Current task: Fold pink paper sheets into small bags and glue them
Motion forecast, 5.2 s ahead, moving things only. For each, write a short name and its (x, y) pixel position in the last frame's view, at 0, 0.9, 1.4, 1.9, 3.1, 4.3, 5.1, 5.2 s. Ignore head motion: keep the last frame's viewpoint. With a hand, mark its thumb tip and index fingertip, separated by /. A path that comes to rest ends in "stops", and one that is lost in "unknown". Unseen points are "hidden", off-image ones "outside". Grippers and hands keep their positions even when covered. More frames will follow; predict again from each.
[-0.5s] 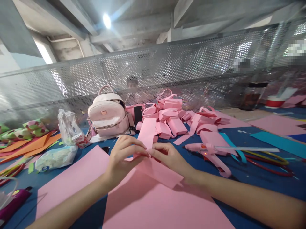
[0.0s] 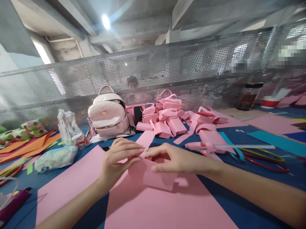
left hand: (141, 157)/(145, 152) (145, 158)/(147, 154) (145, 158)/(147, 158) (146, 156)/(148, 158) (141, 160)/(144, 143) (146, 164)/(144, 144) (147, 167)/(144, 144) (146, 164)/(139, 141)
right hand: (150, 171)/(139, 163) (155, 156)/(153, 158) (149, 159)/(150, 160) (150, 156)/(151, 161) (150, 156)/(153, 157) (150, 156)/(154, 162) (153, 152)/(155, 160) (151, 153)/(154, 160)

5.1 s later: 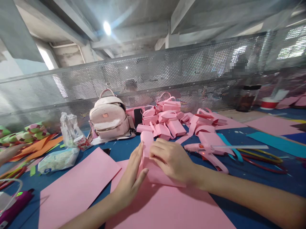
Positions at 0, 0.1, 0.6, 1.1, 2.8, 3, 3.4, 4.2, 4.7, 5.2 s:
partly folded pink paper sheet: (152, 165) (151, 165) (149, 161) (141, 154) (158, 155) (155, 162) (147, 163) (147, 154) (144, 159) (144, 160)
left hand: (146, 168)/(143, 145) (145, 164)/(139, 142) (145, 163)/(132, 139) (138, 151)/(143, 143) unknown
right hand: (152, 153)/(153, 161) (150, 154)/(152, 160) (154, 153)/(149, 157) (147, 166)/(144, 170) (145, 173)/(128, 166) (148, 161)/(133, 149) (163, 139)/(156, 126) (156, 150)/(158, 127) (149, 156)/(158, 141) (153, 153)/(156, 147)

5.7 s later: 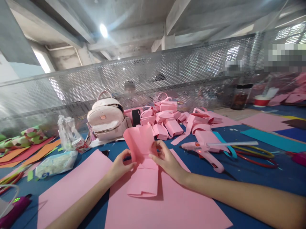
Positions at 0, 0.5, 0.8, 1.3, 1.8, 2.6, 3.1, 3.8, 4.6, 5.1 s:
partly folded pink paper sheet: (142, 160) (143, 160) (144, 164) (144, 162) (143, 162) (142, 164) (143, 164) (144, 161) (137, 146) (135, 144)
left hand: (136, 164)/(136, 154) (134, 154)/(131, 155) (135, 156)/(135, 157) unknown
right hand: (150, 154)/(153, 148) (151, 152)/(153, 147) (150, 152)/(152, 148) (149, 155)/(152, 150) (147, 158)/(151, 149) (132, 137)/(138, 136) (128, 149)/(129, 153) (137, 122)/(138, 127) (127, 142)/(128, 145) (126, 141)/(128, 144)

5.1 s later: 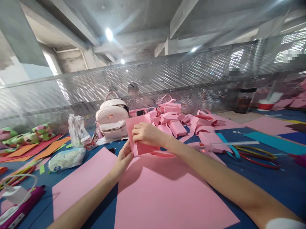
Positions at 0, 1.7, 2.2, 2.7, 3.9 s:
partly folded pink paper sheet: (143, 141) (143, 157) (152, 170) (146, 166) (139, 143)
right hand: (134, 139)/(136, 141) (139, 137)/(139, 139) (155, 153)/(158, 155) (153, 155)/(152, 153) (159, 162)/(158, 155)

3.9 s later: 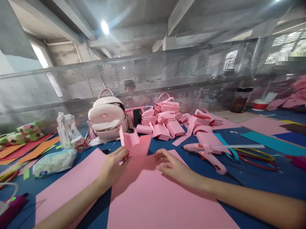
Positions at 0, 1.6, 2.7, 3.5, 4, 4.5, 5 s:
partly folded pink paper sheet: (134, 145) (142, 147) (142, 155) stops
left hand: (128, 154)/(128, 160) (131, 164)/(130, 145) (137, 169)/(137, 165) (142, 163)/(142, 173) (144, 167)/(142, 175) (138, 167)/(140, 173) (133, 164)/(137, 170)
right hand: (156, 167)/(155, 159) (162, 155)/(156, 148) (156, 162)/(152, 160) (156, 158)/(156, 167) (145, 165)/(149, 171) (149, 162)/(153, 169) (153, 162)/(155, 164)

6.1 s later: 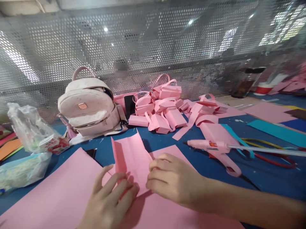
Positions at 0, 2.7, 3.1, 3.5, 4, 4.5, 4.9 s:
partly folded pink paper sheet: (133, 165) (137, 170) (136, 170) (141, 168) (126, 169) (133, 163) (126, 165)
left hand: (133, 189)/(138, 189) (136, 197)/(141, 178) (133, 195)/(141, 189) (136, 194)/(139, 190) (132, 195)/(134, 206) (131, 188)/(136, 193) (138, 190)/(140, 195)

